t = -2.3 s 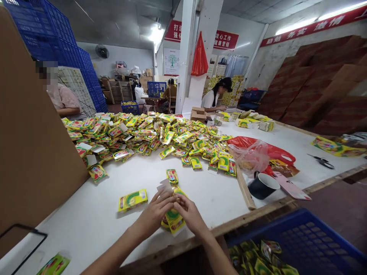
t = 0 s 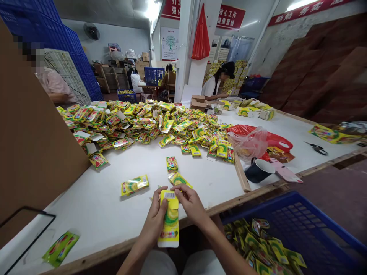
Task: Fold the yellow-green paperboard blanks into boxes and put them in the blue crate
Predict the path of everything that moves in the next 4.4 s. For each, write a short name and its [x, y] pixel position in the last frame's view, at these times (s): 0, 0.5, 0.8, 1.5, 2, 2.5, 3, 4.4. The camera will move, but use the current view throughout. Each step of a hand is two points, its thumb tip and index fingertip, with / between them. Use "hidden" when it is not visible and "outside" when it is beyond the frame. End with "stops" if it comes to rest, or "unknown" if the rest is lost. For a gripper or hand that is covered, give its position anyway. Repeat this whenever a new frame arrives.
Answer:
yellow-green paperboard box: [169, 218] [178, 219] [182, 221] [192, 198] [189, 201] [190, 202] [189, 204] [174, 207]
left hand: [170, 197]/[167, 189] [169, 193]/[174, 190] [176, 195]/[178, 192] [190, 200]/[184, 186] [186, 195]/[189, 191] [185, 191]/[187, 190] [186, 195]/[187, 191] [171, 202]/[172, 197]
right hand: [175, 190]/[171, 192] [186, 191]/[179, 192] [187, 192]/[179, 193] [194, 199]/[193, 193] [191, 187]/[189, 189] [191, 188]/[188, 189] [189, 190]/[188, 190] [176, 196]/[173, 195]

